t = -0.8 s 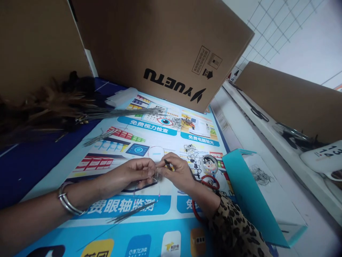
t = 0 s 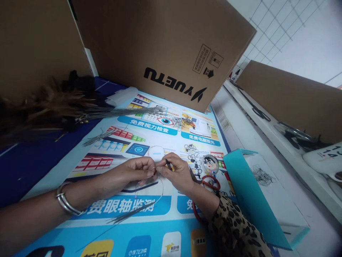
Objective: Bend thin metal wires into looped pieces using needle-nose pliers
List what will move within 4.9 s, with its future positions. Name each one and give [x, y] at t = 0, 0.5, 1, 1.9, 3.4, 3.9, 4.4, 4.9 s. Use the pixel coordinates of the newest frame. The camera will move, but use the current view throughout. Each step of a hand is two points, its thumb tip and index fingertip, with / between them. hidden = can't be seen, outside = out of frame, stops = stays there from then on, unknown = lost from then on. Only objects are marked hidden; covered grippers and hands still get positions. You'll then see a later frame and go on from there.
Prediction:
yellow-handled needle-nose pliers: [170, 165] [171, 163] [171, 163] [166, 161] [170, 157] [166, 159] stops
thin looped metal wire: [158, 178] [161, 176] [160, 176] [151, 155] [149, 152] [150, 159] stops
right hand: [156, 168]/[157, 167] [158, 167]/[159, 166] [159, 166]/[159, 164] [159, 164]/[167, 170] [172, 163]/[170, 154] [170, 165]/[166, 157] stops

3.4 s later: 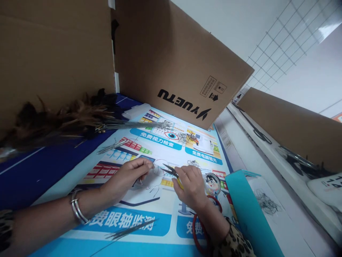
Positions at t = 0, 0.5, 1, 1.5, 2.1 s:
thin looped metal wire: [156, 166] [156, 173] stops
left hand: [154, 165]/[150, 173] [155, 172]/[151, 177] [157, 172]/[152, 177] stops

